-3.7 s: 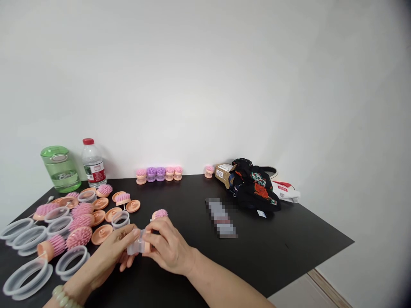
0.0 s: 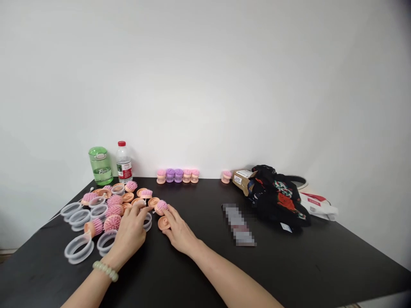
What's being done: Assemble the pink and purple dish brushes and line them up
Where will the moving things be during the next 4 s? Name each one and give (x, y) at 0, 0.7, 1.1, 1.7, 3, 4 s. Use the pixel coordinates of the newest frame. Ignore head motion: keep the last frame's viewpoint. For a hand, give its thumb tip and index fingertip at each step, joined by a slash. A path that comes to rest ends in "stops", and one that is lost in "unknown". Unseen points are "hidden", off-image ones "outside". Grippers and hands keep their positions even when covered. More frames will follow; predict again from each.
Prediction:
pink bristle brush head: (161, 207) (156, 209) (152, 205) stops
clear plastic brush body: (146, 222) hidden hidden hidden hidden (137, 221)
pink bristle brush head: (227, 174) (227, 174) (227, 174) (227, 174) (187, 191) (177, 224)
clear plastic brush body: (226, 178) (226, 178) (226, 178) (226, 178) (182, 196) (167, 226)
peach brush cap: (225, 181) (225, 181) (225, 181) (225, 181) (179, 199) (160, 228)
left hand: (136, 225)/(152, 208) (160, 234)/(171, 222) (159, 232)/(163, 219) (160, 233)/(164, 219) (164, 231)/(164, 209) (171, 236)/(166, 221)
right hand: (164, 233)/(159, 208) (174, 205)/(174, 198) (173, 208)/(174, 201) (193, 185)/(195, 179) (181, 199)/(184, 186) (172, 223)/(170, 223)

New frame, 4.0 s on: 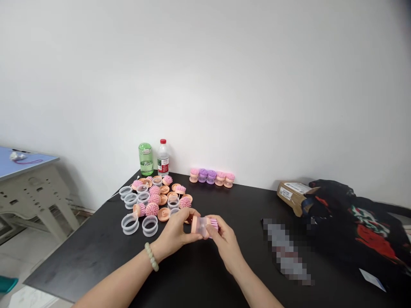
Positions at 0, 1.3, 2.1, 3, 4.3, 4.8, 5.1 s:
clear plastic brush body: (202, 225) (205, 227) (204, 227) (203, 228) (189, 220) (196, 228) (197, 228)
peach brush cap: (195, 224) (196, 225) (196, 225) (194, 224) (196, 225) (205, 226) (205, 228)
left hand: (204, 236)/(200, 219) (206, 240)/(196, 214) (206, 239)/(197, 217) (203, 229)/(195, 218) (197, 223)/(194, 207) (203, 244)/(202, 219) (204, 242)/(204, 221)
right hand: (206, 222)/(203, 222) (210, 227)/(209, 214) (206, 231)/(208, 218) (205, 234)/(206, 214) (211, 235)/(211, 221) (205, 231)/(202, 217) (206, 232)/(204, 219)

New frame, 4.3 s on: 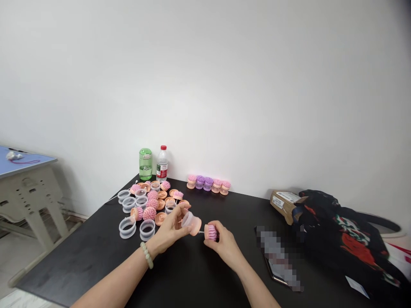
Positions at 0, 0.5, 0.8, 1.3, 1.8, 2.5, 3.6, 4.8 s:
pink bristle brush head: (210, 233) (208, 233) (208, 233) (208, 233) (208, 233) (208, 233) (208, 233) (190, 225)
clear plastic brush body: (189, 222) (195, 230) (195, 230) (195, 229) (195, 227) (196, 228) (187, 233) hidden
peach brush cap: (195, 227) (203, 229) (203, 231) (202, 233) (202, 229) (204, 231) (224, 247) hidden
left hand: (195, 227)/(192, 211) (200, 247)/(199, 224) (201, 246)/(202, 225) (200, 240)/(201, 224) (200, 241)/(199, 221) (199, 244)/(198, 221) (180, 241)/(196, 228) (200, 276)/(211, 242)
right hand: (208, 240)/(208, 227) (202, 235)/(200, 222) (203, 236)/(202, 223) (202, 238)/(200, 224) (203, 238)/(201, 219) (203, 240)/(203, 216) (224, 253)/(219, 248) (207, 237)/(204, 220)

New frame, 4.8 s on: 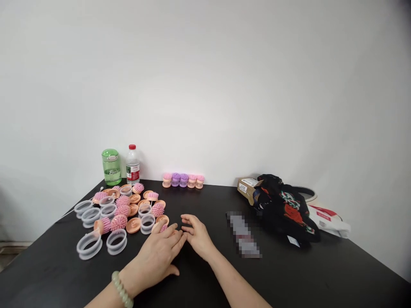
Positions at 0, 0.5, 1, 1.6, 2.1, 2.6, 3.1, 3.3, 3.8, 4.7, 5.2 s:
pink bristle brush head: (164, 228) (163, 223) (161, 219) hidden hidden hidden hidden hidden hidden hidden hidden
pink bristle brush head: (200, 179) (200, 179) (199, 178) (188, 213) (182, 232) (179, 231) (179, 226) (179, 224) (180, 227) (179, 231) (181, 232)
clear plastic brush body: (200, 184) (200, 184) (193, 197) (182, 217) (175, 234) (174, 232) (174, 231) (174, 230) (174, 232) (169, 234) (171, 236)
peach brush cap: (199, 187) (199, 187) (190, 199) (176, 219) (168, 237) (165, 236) (167, 234) (166, 233) (166, 234) hidden hidden
left hand: (178, 275)/(188, 238) (173, 256)/(174, 237) (177, 256)/(178, 238) (172, 237)/(176, 216) (175, 240)/(174, 229) (172, 241)/(172, 229) (173, 243)/(173, 232) (173, 242)/(173, 232) (174, 242)/(175, 231) (178, 246)/(174, 228) (180, 248)/(175, 233)
right hand: (184, 234)/(180, 218) (197, 189)/(199, 184) (196, 180)/(199, 177) (182, 213)/(186, 208) (179, 232)/(180, 222) (183, 235)/(182, 214) (182, 234)/(181, 222) (182, 236)/(182, 221) (180, 237)/(181, 224) (178, 244)/(180, 220) (178, 243)/(178, 228)

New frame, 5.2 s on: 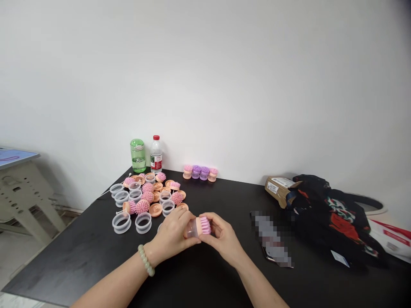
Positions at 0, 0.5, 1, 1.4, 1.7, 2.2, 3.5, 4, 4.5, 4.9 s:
pink bristle brush head: (204, 226) (204, 228) (219, 222) (208, 223) (206, 220) (206, 220) (206, 220) (206, 220) (206, 220) (202, 212)
clear plastic brush body: (193, 228) (193, 231) (193, 226) (184, 214) (189, 219) (192, 227) (194, 227) (191, 228) (184, 239) hidden
peach brush cap: hidden hidden (185, 230) (191, 223) (197, 223) (202, 228) (204, 229) (215, 217) (214, 232) (209, 220)
left hand: (201, 240)/(196, 224) (200, 239)/(197, 224) (198, 232)/(198, 217) (192, 220)/(192, 204) (199, 231)/(194, 211) (200, 242)/(195, 222) (203, 244)/(195, 222) (194, 224)/(186, 227) (187, 249)/(189, 234) (172, 224)/(186, 218)
right hand: (199, 235)/(200, 221) (201, 230)/(198, 222) (214, 230)/(214, 213) (210, 228)/(209, 214) (201, 232)/(202, 213) (198, 237)/(196, 221) (201, 238)/(200, 221) (213, 223)/(216, 211) (219, 240)/(221, 237) (210, 230)/(206, 215)

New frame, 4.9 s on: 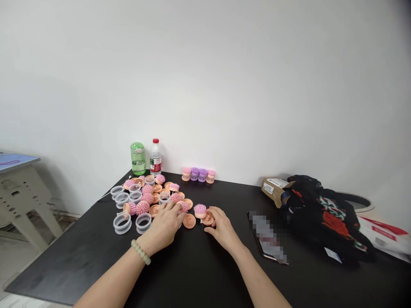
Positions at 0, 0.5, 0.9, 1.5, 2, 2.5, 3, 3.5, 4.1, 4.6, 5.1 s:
pink bristle brush head: (182, 206) (173, 202) stops
pink bristle brush head: (200, 210) (187, 204) (184, 200) stops
peach brush cap: (207, 219) (194, 212) (190, 207) stops
pink bristle brush head: (211, 174) (211, 174) (211, 174) (209, 174) (202, 197) (203, 218) (201, 218) (203, 219) (203, 221) (204, 221) (216, 222)
clear brush body with peach cap: (210, 180) (210, 180) (210, 180) (208, 180) (197, 204) (193, 220) (189, 220) (192, 221) (193, 224) (193, 224) (188, 229)
left hand: (172, 223)/(185, 217) (186, 240)/(188, 224) (190, 242)/(188, 231) (187, 240)/(186, 230) (186, 227)/(192, 214) (191, 224)/(193, 214) (188, 227)/(189, 215) (188, 229)/(190, 216) (190, 232)/(190, 218) (193, 233)/(193, 217) (189, 216)/(190, 227)
right hand: (209, 229)/(204, 214) (194, 220)/(190, 206) (203, 195)/(202, 188) (205, 175)/(207, 171) (196, 203)/(201, 191) (201, 212)/(198, 212) (198, 221)/(198, 208) (201, 219)/(202, 207) (201, 222)/(202, 208) (200, 225)/(201, 209) (210, 230)/(214, 214)

